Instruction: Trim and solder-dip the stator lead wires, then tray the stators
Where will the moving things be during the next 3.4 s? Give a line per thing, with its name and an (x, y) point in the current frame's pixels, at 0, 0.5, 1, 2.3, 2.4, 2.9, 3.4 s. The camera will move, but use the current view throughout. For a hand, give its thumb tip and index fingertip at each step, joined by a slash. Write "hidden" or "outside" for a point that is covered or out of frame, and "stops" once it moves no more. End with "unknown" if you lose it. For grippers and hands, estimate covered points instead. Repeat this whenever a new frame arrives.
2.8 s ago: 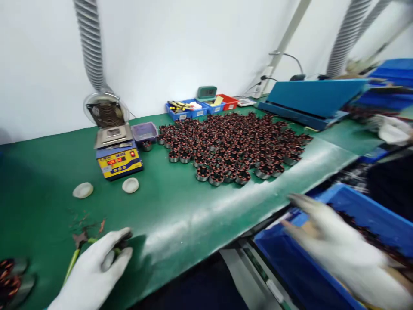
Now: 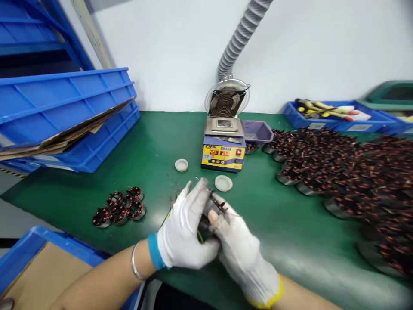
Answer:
copper-wound stator: (212, 215) (227, 212) (229, 209) (241, 179) (244, 177) (236, 175) (232, 109)
left hand: (217, 236)/(203, 188) (209, 216)/(196, 229) (199, 210)/(194, 216) (201, 196)/(198, 182) (201, 196)/(197, 181) (204, 207)/(199, 187) (202, 206)/(198, 182)
right hand: (206, 215)/(199, 191) (241, 220)/(217, 195) (236, 219)/(218, 193) (238, 189)/(239, 171) (238, 186)/(239, 167) (236, 174)/(231, 165) (234, 115)/(231, 107)

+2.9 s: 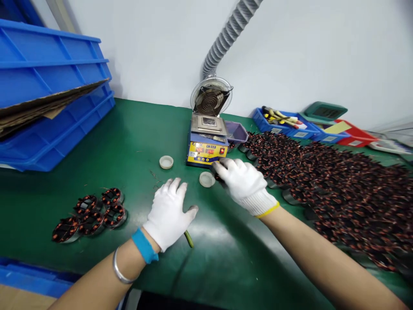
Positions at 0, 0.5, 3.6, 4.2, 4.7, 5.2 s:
copper-wound stator: (221, 172) (218, 108) (222, 246) hidden hidden hidden
copper-wound stator: hidden hidden hidden hidden (227, 251) (219, 235)
left hand: (192, 205)/(186, 185) (190, 205)/(187, 181) (228, 228)/(228, 230) unknown
right hand: (222, 171)/(216, 163) (220, 114)/(216, 106) (228, 261)/(232, 250) (229, 272)/(224, 257) (261, 250)/(261, 264) (211, 248)/(219, 215)

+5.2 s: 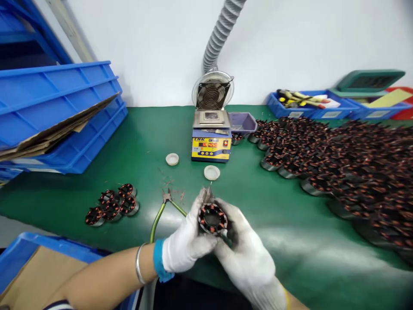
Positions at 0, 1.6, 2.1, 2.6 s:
copper-wound stator: (212, 219) (228, 167) (223, 165) (216, 102)
left hand: (215, 234)/(202, 185) (226, 243)/(216, 233) (230, 256)/(220, 244) (226, 255)/(213, 235)
right hand: (208, 232)/(213, 201) (223, 176)/(224, 159) (222, 166)/(217, 159) (214, 111)/(212, 103)

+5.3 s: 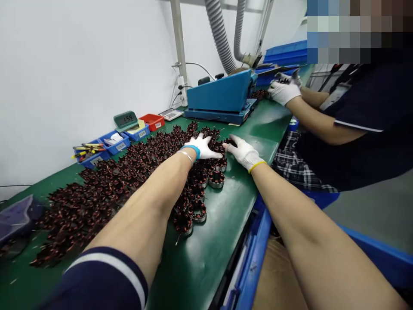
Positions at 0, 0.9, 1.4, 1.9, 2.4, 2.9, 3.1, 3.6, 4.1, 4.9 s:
pile of copper-wound stators: (148, 181) (168, 214) (154, 251) (100, 295) outside outside outside (28, 238) (50, 224) (37, 242)
left hand: (224, 158)/(210, 138) (206, 194)/(201, 168) (175, 237)/(184, 197) (132, 283)/(157, 229) outside/(133, 259) unknown
right hand: (221, 145)/(227, 137) (212, 239)/(220, 178) unknown

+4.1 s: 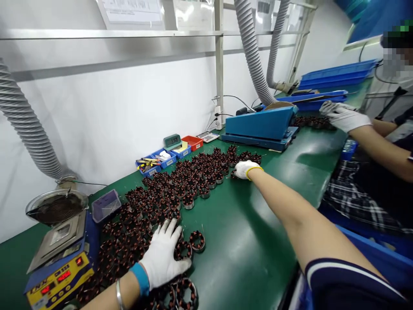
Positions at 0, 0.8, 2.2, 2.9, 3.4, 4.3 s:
pile of copper-wound stators: (152, 215) (147, 224) (156, 220) (168, 226) (157, 235) (157, 257)
left hand: (187, 262)/(179, 226) (188, 263)/(181, 228) (185, 289)/(182, 232) (188, 274)/(178, 222) outside/(220, 258) outside
right hand: (232, 174)/(235, 170) (233, 192)/(242, 194) unknown

